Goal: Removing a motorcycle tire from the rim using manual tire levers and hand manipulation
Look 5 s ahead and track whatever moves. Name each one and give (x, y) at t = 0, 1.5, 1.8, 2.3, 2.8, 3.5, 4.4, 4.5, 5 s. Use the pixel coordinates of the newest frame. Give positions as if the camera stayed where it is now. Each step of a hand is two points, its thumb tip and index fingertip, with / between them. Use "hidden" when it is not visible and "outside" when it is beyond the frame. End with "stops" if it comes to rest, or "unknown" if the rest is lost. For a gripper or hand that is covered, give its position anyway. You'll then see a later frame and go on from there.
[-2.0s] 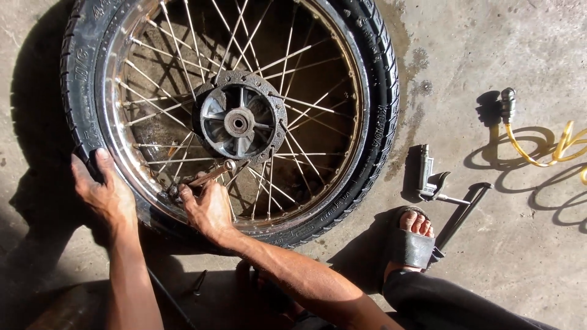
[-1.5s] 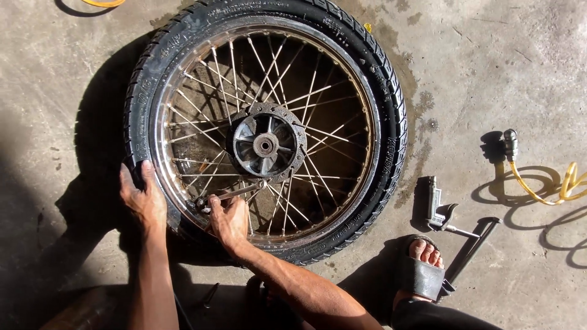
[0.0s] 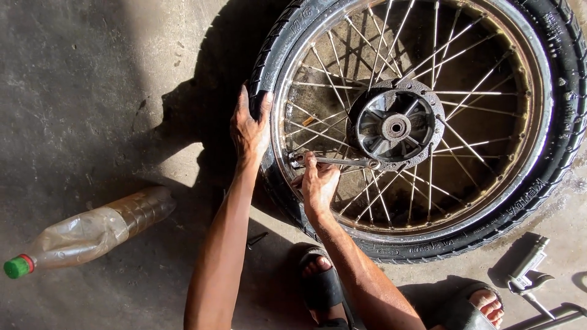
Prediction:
spoked motorcycle wheel with black tire: (396, 127) (396, 127) (396, 127) (396, 127) (392, 135) (444, 148) stops
silver combination wrench: (338, 161) (334, 162) (348, 163) (277, 140) (294, 160) (359, 202) stops
left hand: (269, 95)/(244, 84) (269, 95)/(246, 83) (297, 134)/(282, 102) (287, 140)/(285, 133) (312, 167)/(304, 165) (371, 209)/(378, 204) stops
right hand: (308, 154)/(307, 167) (303, 158)/(300, 160) (321, 168)/(315, 167) (371, 225)/(395, 194) (383, 227)/(402, 204) (461, 247)/(473, 227) (463, 245)/(462, 232) stops

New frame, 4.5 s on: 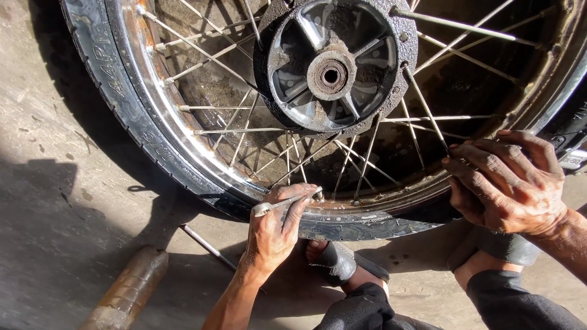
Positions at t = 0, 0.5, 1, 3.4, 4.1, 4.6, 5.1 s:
silver combination wrench: (286, 201) (286, 203) (288, 207) (313, 199) (306, 202) (303, 204) (185, 266)
left hand: (303, 197)/(312, 188) (304, 198)/(312, 191) (305, 199)/(313, 191) (324, 183)/(318, 186) (322, 188)/(312, 193) (316, 187)/(313, 189) (217, 249)/(213, 246)
right hand: (454, 180)/(447, 162) (454, 179)/(447, 163) (453, 179)/(446, 164) outside (453, 318)/(438, 311) outside outside

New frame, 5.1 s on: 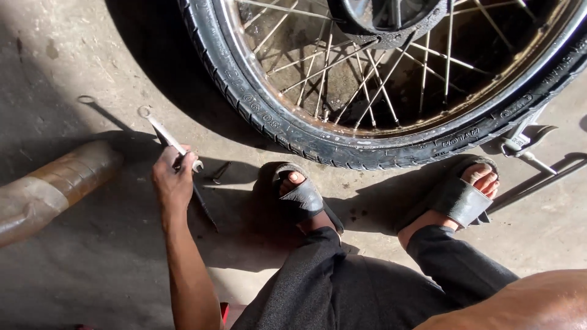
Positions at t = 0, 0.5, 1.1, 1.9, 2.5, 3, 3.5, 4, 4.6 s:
small dark metal valve tool: (220, 171) (232, 177) hidden hidden hidden hidden hidden hidden hidden
left hand: (193, 152)/(187, 152) (226, 183)/(222, 179) (339, 90)/(356, 72) (343, 93)/(358, 72) (338, 77)/(342, 67) (342, 77)/(340, 72) (336, 77)/(334, 78) (338, 70)/(320, 74) (341, 86)/(326, 80)
right hand: outside (346, 132)/(349, 118) (336, 100)/(340, 108) (331, 100)/(336, 105) (328, 102)/(330, 100) (327, 99)/(327, 101) (325, 101)/(325, 99) (330, 101)/(328, 102) (330, 100)/(326, 98)

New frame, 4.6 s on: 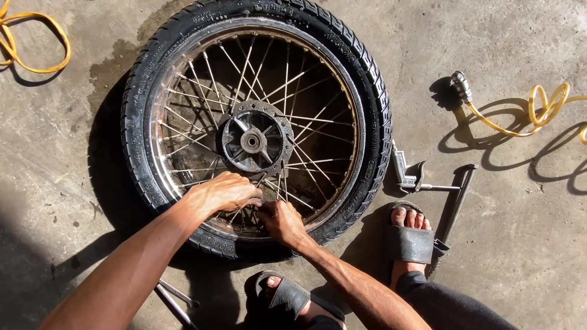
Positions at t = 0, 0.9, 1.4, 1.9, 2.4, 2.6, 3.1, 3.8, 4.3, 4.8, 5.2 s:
left hand: (257, 205)/(248, 205) (255, 200)/(255, 197) (255, 199)/(246, 202) (260, 202)/(254, 199) (267, 198)/(265, 191) (259, 203)/(260, 194) (259, 199)/(255, 208) (242, 195)/(256, 201) (248, 199)/(242, 208) (238, 202)/(241, 204) (245, 205)/(253, 195)
right hand: (257, 216)/(258, 214) (257, 215)/(259, 219) (252, 215)/(258, 213) (252, 216)/(258, 213) (253, 212)/(257, 210) (258, 211)/(260, 206) (333, 173)/(335, 176) (266, 214)/(266, 205) (255, 214)/(262, 216) (256, 210)/(258, 212) (256, 214)/(262, 219)

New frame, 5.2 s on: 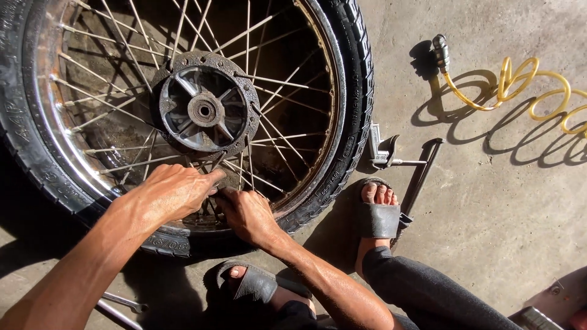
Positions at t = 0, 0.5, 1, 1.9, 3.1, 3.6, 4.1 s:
left hand: (200, 189)/(208, 176) (214, 182)/(209, 179) (225, 174)/(211, 185) (227, 177)/(222, 173) (216, 179)/(221, 163) (220, 182)/(219, 167) (223, 179)/(225, 157)
right hand: (217, 203)/(224, 208) (208, 208)/(218, 206) (204, 212)/(216, 206) (205, 211)/(213, 210) (213, 206)/(219, 205) stops

